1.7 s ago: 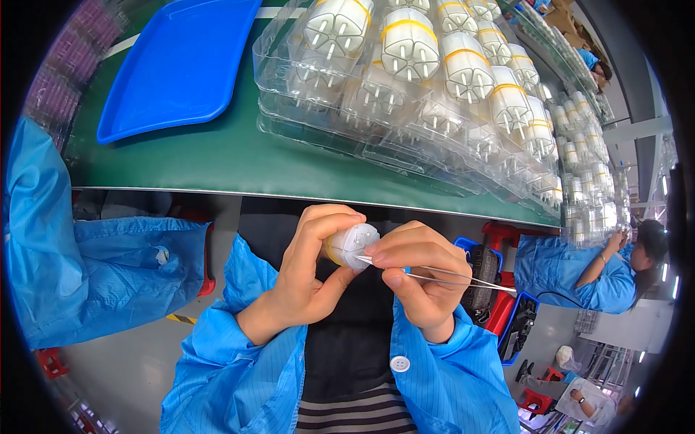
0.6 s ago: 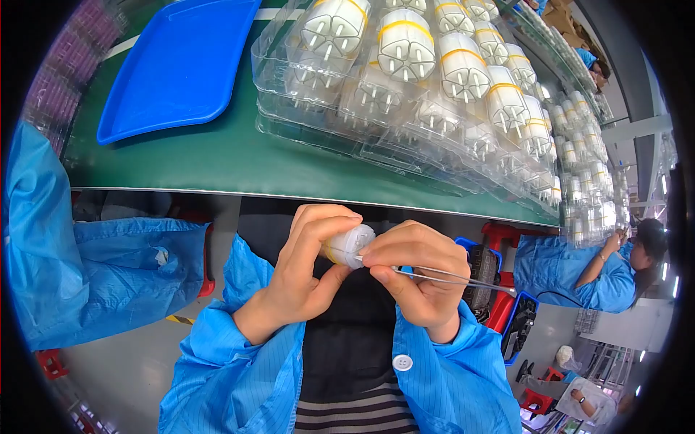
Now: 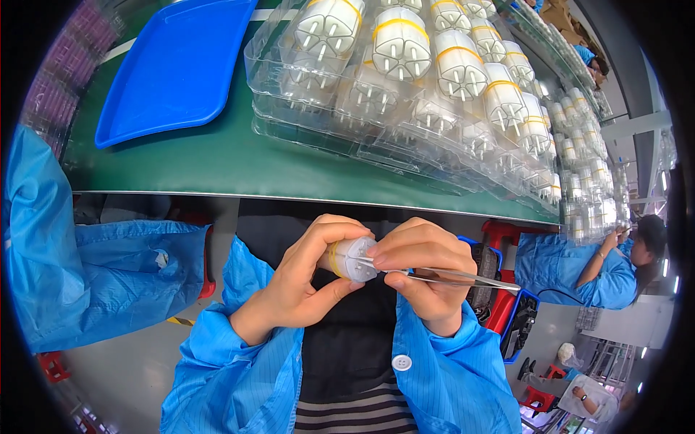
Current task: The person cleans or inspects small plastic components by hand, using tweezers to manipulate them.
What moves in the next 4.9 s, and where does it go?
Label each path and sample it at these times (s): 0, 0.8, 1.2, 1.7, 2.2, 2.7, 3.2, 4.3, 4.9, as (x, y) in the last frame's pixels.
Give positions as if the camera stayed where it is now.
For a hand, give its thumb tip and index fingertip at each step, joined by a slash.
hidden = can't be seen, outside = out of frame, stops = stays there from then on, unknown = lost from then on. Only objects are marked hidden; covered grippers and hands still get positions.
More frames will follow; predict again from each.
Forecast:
metal tweezers with white tips: (437, 276) (446, 270) (441, 271) (437, 267) (438, 277) (440, 273) (441, 273) (448, 271) (451, 268)
left hand: (359, 284)/(363, 233) (357, 284)/(367, 237) (351, 276)/(362, 232) (366, 273)/(358, 224) (363, 279)/(369, 226) (363, 280)/(369, 231) (361, 280)/(370, 228) (365, 297)/(376, 242) (363, 297)/(376, 246)
right hand: (378, 277)/(380, 262) (383, 268)/(385, 258) (371, 267)/(372, 255) (380, 268)/(378, 246) (376, 272)/(380, 258) (379, 268)/(382, 259) (374, 272)/(375, 257) (386, 269)/(386, 259) (386, 268)/(389, 262)

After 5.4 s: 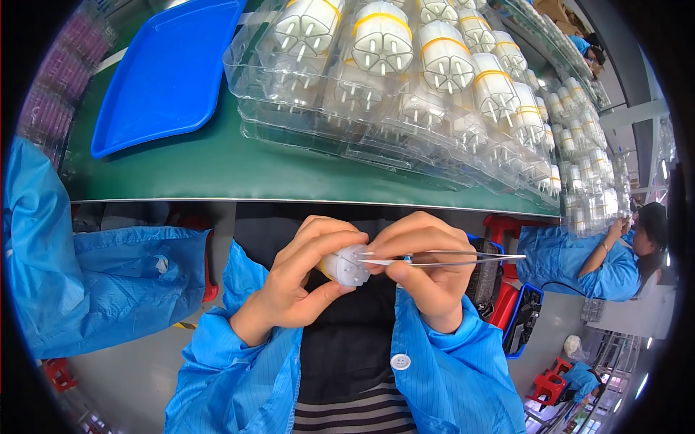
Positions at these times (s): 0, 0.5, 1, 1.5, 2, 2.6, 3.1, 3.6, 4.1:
metal tweezers with white tips: (443, 258) (434, 272) (423, 293) (511, 238) (539, 239) (469, 209) (468, 202) (472, 205) (507, 231)
white cylindrical component with yellow band: (344, 265) (345, 265) (340, 260) (347, 237) (359, 208) outside (488, 16) stops
left hand: (352, 290)/(362, 237) (353, 290)/(359, 236) (349, 285)/(357, 232) (366, 278)/(369, 198) (418, 275)/(430, 156) outside outside outside outside
right hand: (372, 270)/(374, 256) (370, 272)/(372, 259) (358, 270)/(358, 261) (486, 230)/(486, 211) (528, 218)/(537, 203) (461, 195)/(472, 184) (458, 201)/(469, 189) (463, 204)/(474, 189) (495, 217)/(499, 208)

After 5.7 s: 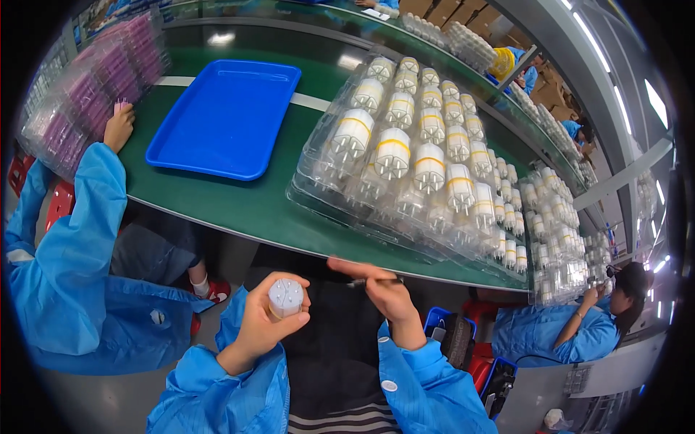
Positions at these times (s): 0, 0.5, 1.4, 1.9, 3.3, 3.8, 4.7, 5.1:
metal tweezers with white tips: (376, 282) (363, 290) (376, 292) (372, 284) (394, 263) (391, 295) stops
white cylindrical component with yellow band: (286, 298) (286, 296) (309, 300) (309, 301) (320, 286) (325, 292) stops
left hand: (309, 318)/(304, 284) (311, 313)/(305, 278) (327, 319)/(327, 282) (326, 318)/(328, 283) (336, 303)/(330, 267) (335, 306)/(333, 269) (331, 306)/(337, 271) (333, 307)/(339, 273)
right hand: (381, 292)/(339, 277) (348, 299)/(320, 284) (355, 299)/(335, 278) (353, 291)/(335, 269) (369, 262)/(373, 252) (361, 299)/(360, 283) (350, 297)/(351, 286) (351, 296)/(353, 288)

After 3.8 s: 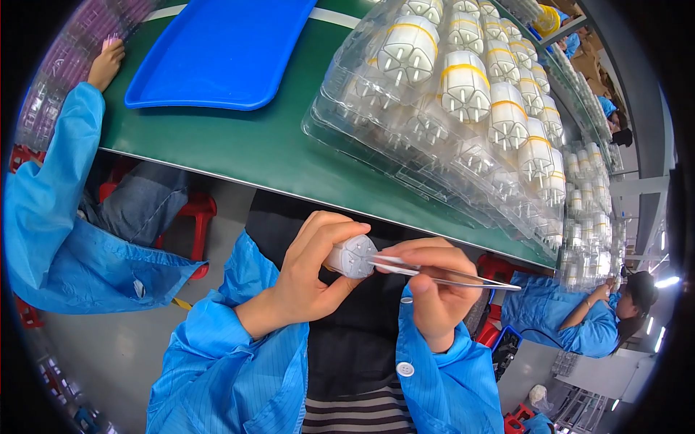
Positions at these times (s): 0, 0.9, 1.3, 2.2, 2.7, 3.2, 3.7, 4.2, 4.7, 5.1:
white cylindrical component with yellow band: (352, 256) (354, 258) (354, 259) (355, 266) (353, 272) (354, 274) (354, 270) (364, 261) stops
left hand: (361, 271)/(365, 228) (356, 271)/(371, 230) (359, 274)/(373, 233) (358, 281)/(377, 239) (362, 295)/(381, 251) (363, 294)/(380, 254) (358, 284)/(376, 247) (370, 281)/(372, 235) (362, 276)/(379, 234) (354, 276)/(379, 234)
right hand: (403, 278)/(403, 255) (388, 272)/(391, 257) (389, 272)/(393, 260) (387, 278)/(391, 260) (389, 280)/(393, 262) (394, 276)/(398, 264) (384, 273)/(390, 265) (413, 268)/(412, 251) (408, 282)/(401, 263) (406, 275)/(399, 262)

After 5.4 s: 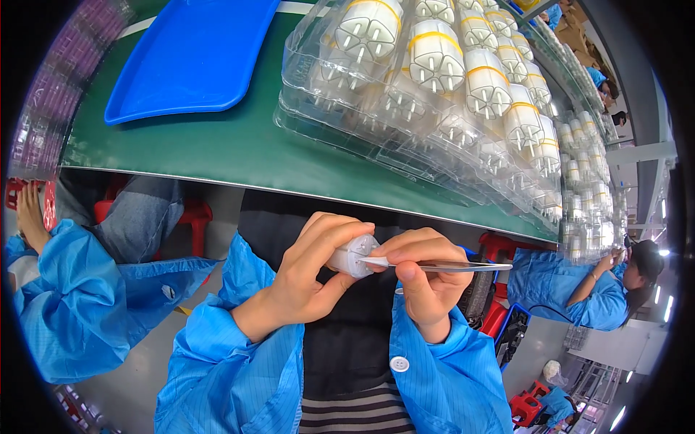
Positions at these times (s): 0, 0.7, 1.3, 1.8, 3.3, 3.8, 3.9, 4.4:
metal tweezers with white tips: (434, 265) (437, 269) (437, 280) (444, 264) (435, 276) (440, 256) (441, 261) (438, 270)
right hand: (397, 265)/(391, 254) (390, 263)/(387, 251) (375, 270)/(382, 260) (395, 265)/(397, 247) (377, 266)/(377, 257) (400, 259)/(395, 240) (401, 264)/(397, 246) (397, 269)/(395, 251)

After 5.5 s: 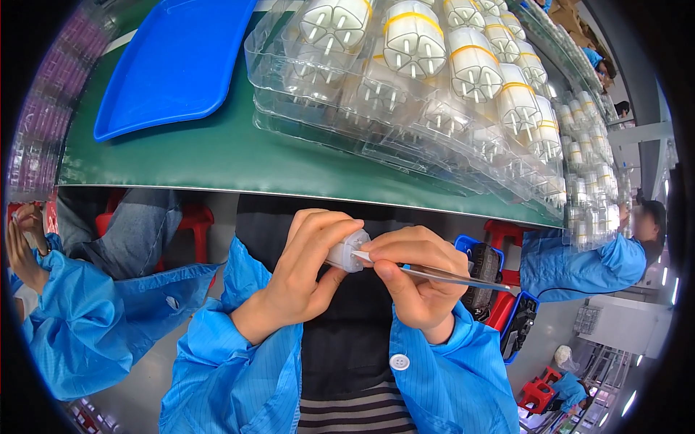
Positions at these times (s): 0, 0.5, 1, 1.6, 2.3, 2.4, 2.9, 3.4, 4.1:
metal tweezers with white tips: (432, 275) (433, 273) (430, 284) (430, 280) (439, 259) (440, 259) (444, 258) (442, 252) (426, 261)
left hand: (343, 265)/(362, 223) (347, 275)/(360, 228) (348, 276)/(359, 230) (347, 274)/(362, 229) (349, 280)/(364, 233) (349, 280)/(364, 232) (351, 280)/(366, 232) (337, 267)/(351, 226) (350, 269)/(343, 222)
right hand: (371, 260)/(376, 251) (382, 269)/(383, 256) (379, 279)/(379, 263) (366, 270)/(374, 259) (389, 260)/(393, 245) (398, 256)/(392, 244) (389, 256)/(392, 246) (394, 255)/(395, 238) (383, 266)/(382, 244)

